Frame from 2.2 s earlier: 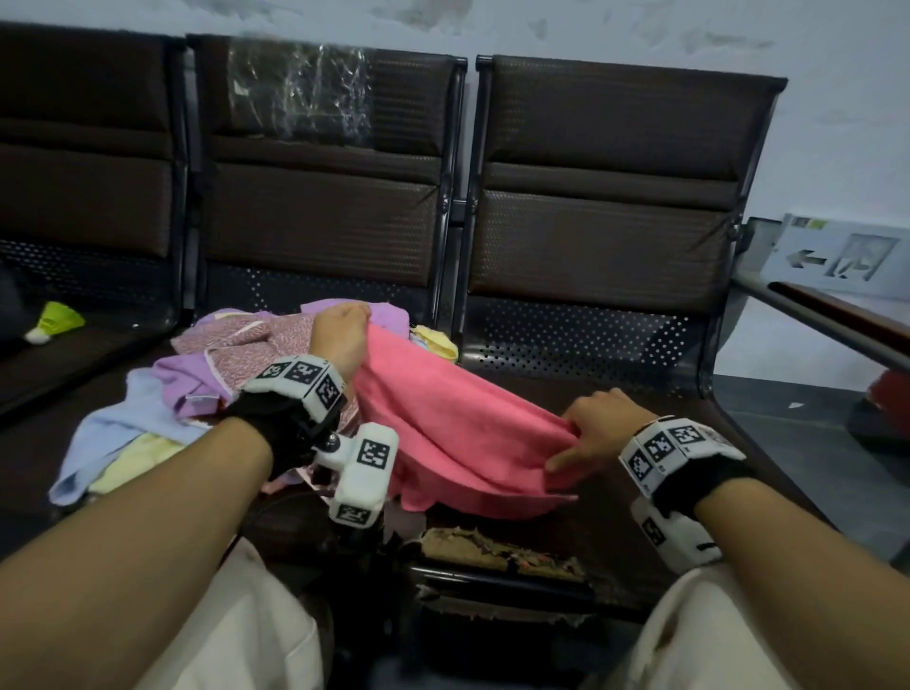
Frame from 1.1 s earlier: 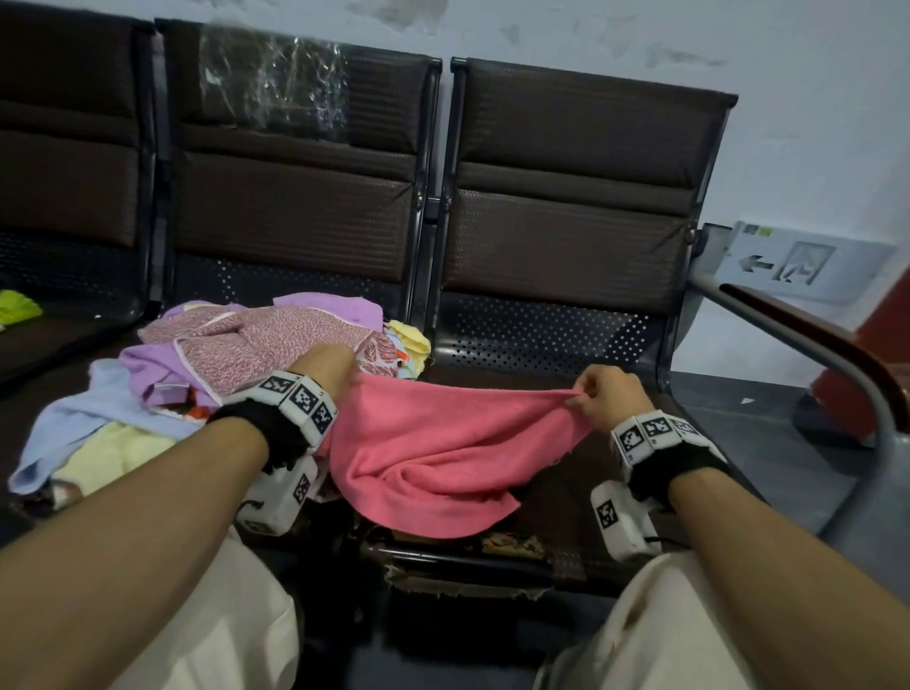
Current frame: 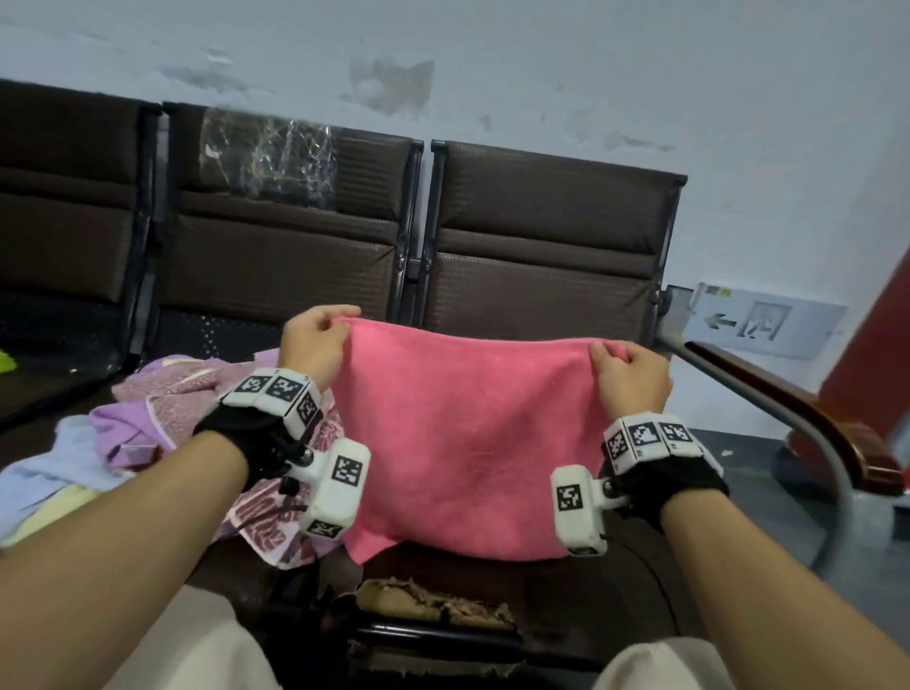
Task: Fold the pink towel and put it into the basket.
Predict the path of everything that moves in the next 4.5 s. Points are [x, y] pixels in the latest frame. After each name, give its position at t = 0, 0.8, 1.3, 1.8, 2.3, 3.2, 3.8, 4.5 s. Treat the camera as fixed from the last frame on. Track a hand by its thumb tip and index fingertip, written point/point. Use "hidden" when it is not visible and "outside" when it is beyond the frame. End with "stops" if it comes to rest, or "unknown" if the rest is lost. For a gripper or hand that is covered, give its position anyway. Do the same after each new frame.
pink towel: [466, 441] [433, 482] [438, 484] [442, 489] [433, 479] [475, 401] [488, 329] [476, 544]
left hand: [345, 327]/[361, 310] [401, 393]/[407, 379] [435, 404]/[443, 398] [441, 408]/[448, 401] [393, 382]/[409, 391] [426, 264]/[426, 271] [443, 253]/[461, 258] [440, 476]/[446, 466]
right hand: [598, 344]/[593, 352] [467, 426]/[458, 425] [442, 408]/[447, 417] [443, 413]/[450, 420] [454, 439]/[457, 411] [540, 242]/[529, 253] [551, 278]/[545, 273] [515, 545]/[530, 519]

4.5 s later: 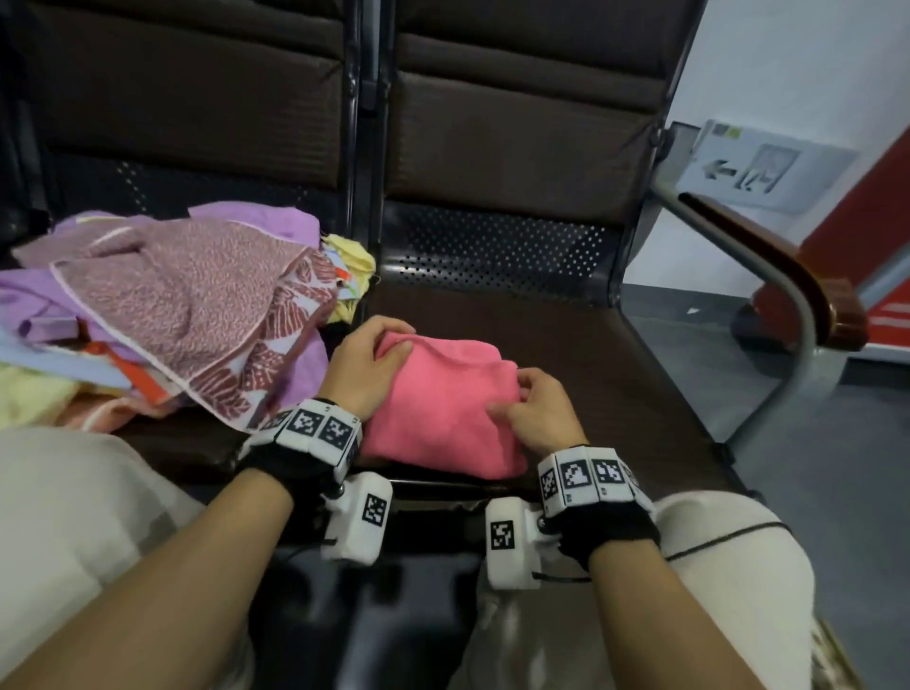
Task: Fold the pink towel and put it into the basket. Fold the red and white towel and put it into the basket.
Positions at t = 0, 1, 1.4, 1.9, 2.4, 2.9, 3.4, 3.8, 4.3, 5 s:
pink towel: [445, 405] [445, 368] [455, 387] [441, 366] [434, 319] [710, 285] outside outside outside outside
left hand: [406, 343]/[412, 332] [441, 427]/[434, 393] [407, 391]/[423, 383] [395, 365]/[402, 353] [445, 350]/[426, 266] [566, 308]/[559, 280] [834, 573]/[820, 546] outside outside [646, 340]/[655, 345]
right hand: [484, 406]/[499, 381] [492, 413]/[471, 398] [495, 444]/[490, 408] [478, 362]/[497, 359] [452, 315]/[469, 303] [654, 243]/[699, 204] outside outside outside [674, 372]/[665, 372]

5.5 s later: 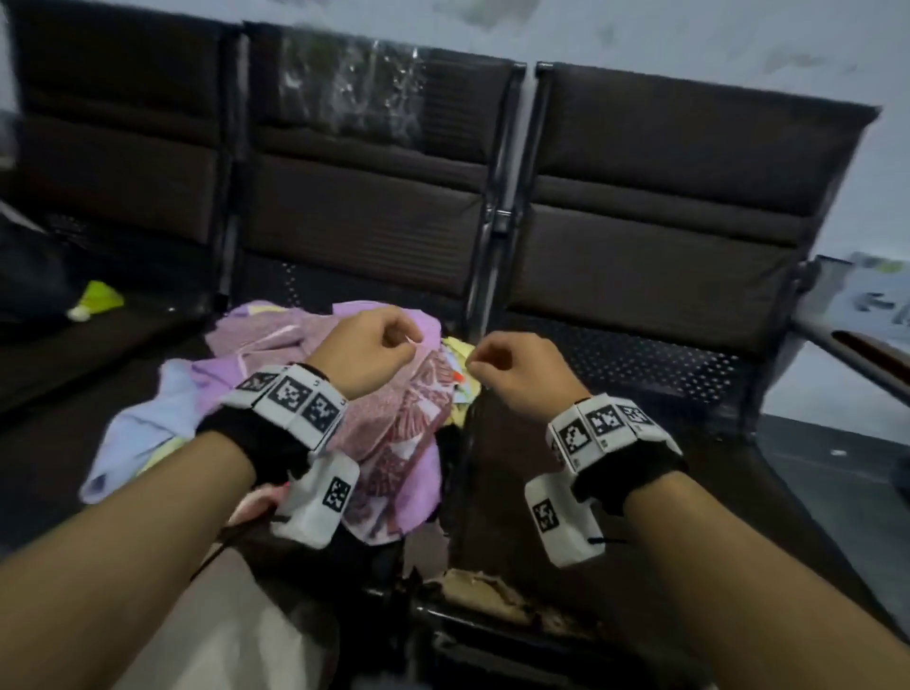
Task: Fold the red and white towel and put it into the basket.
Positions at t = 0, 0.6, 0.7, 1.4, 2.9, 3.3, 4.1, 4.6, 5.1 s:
red and white patterned towel: [363, 413] [363, 413] [350, 381] [463, 399] [560, 394] [541, 433] [576, 440] [543, 490] [525, 479]
left hand: [411, 351]/[421, 344] [364, 429]/[364, 420] [361, 435]/[362, 423] [463, 404]/[455, 404] [520, 374]/[507, 382] [572, 366]/[556, 388] [503, 398]/[496, 406] [526, 427]/[503, 441] [543, 415]/[546, 418]
right hand: [471, 368]/[466, 368] [374, 425]/[375, 418] [365, 416]/[370, 414] [535, 356]/[536, 355] [693, 352]/[683, 353] [595, 388]/[595, 356] [717, 360]/[695, 386] [595, 455]/[585, 426] [546, 440]/[533, 406]

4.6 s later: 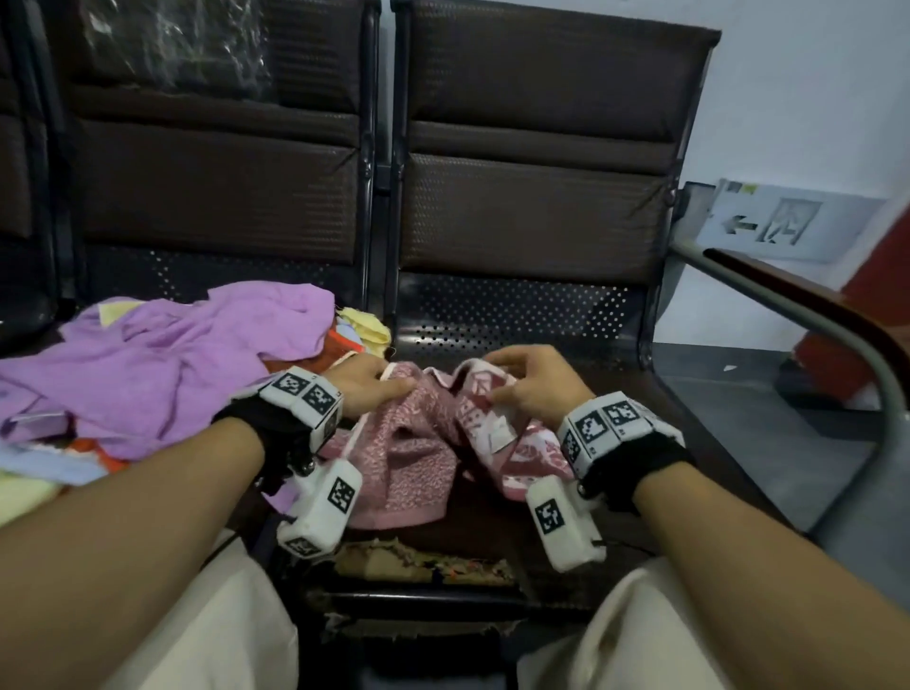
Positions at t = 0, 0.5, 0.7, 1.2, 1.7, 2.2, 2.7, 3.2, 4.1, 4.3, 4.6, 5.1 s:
red and white patterned towel: [434, 441] [410, 432] [405, 428] [426, 395] [408, 393] [412, 401] [415, 399] [422, 401] [423, 426] [423, 422] [418, 422] [419, 442]
left hand: [415, 380]/[393, 400] [424, 363]/[431, 366] [417, 373]/[419, 369] [381, 325]/[385, 353] [363, 283]/[368, 283] [405, 307]/[404, 307] [411, 287]/[429, 305] [377, 295]/[383, 294] [287, 320]/[290, 324] [259, 312]/[267, 314] [262, 307]/[275, 305] [307, 312]/[315, 312]
right hand: [487, 397]/[474, 369] [433, 389]/[418, 357] [443, 357]/[434, 360] [510, 322]/[505, 325] [466, 324]/[457, 296] [414, 302]/[417, 313] [431, 305]/[435, 316] [429, 357]/[476, 369] [566, 401]/[563, 398] [553, 385]/[543, 356] [560, 415]/[548, 412] [507, 397]/[505, 395]

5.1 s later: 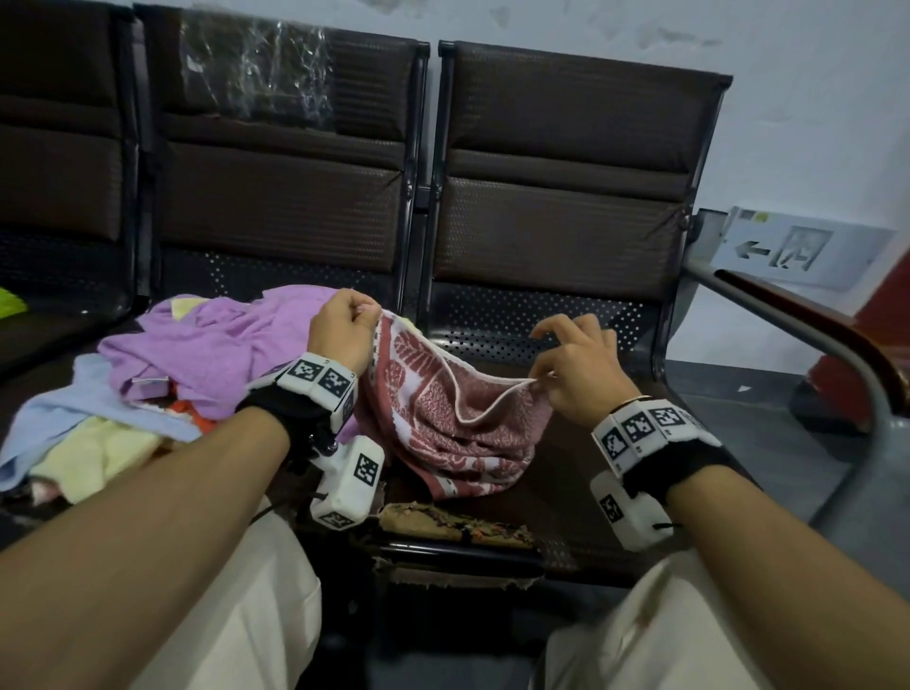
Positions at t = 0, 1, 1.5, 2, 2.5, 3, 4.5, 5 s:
red and white patterned towel: [455, 420] [520, 326] [504, 376] [476, 416] [471, 428] [471, 427] [452, 436] [458, 435]
left hand: [368, 305]/[373, 306] [365, 148]/[375, 156] [356, 179]/[361, 182] [409, 272]/[411, 275] [426, 291]/[442, 295] [450, 314]/[459, 308] [409, 328]/[429, 321] [426, 333]/[439, 324]
right hand: [531, 386]/[530, 384] [705, 218]/[707, 222] [678, 228]/[679, 253] [580, 321]/[574, 315] [506, 345]/[499, 348] [475, 304]/[485, 324] [491, 367]/[494, 361] [510, 345]/[506, 348]

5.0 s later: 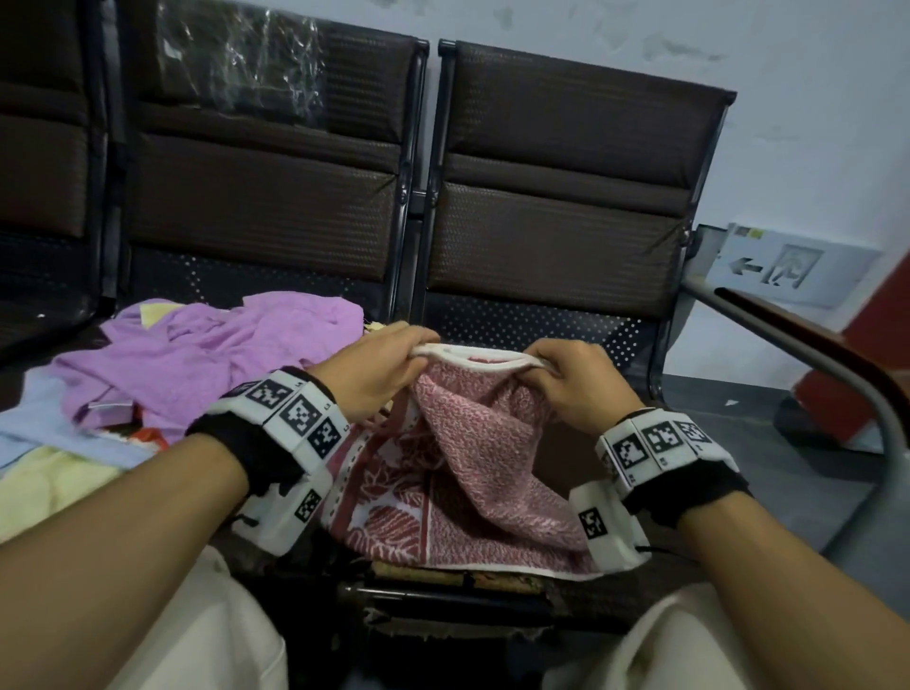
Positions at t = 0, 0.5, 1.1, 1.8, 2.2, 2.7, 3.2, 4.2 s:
red and white patterned towel: [462, 469] [528, 404] [511, 353] [495, 498] [487, 470] [475, 468] [480, 450] [473, 467]
left hand: [429, 356]/[442, 345] [430, 205]/[440, 215] [458, 179]/[458, 169] [431, 464]/[436, 458] [434, 403]/[430, 393] [439, 420]/[421, 385] [482, 498]/[474, 458] [433, 439]/[429, 431]
right hand: [518, 370]/[515, 373] [608, 197]/[612, 190] [616, 191]/[604, 196] [570, 480]/[567, 478] [529, 483]/[540, 467] [520, 454]/[542, 443] [526, 496]/[509, 471] [517, 460]/[527, 456]

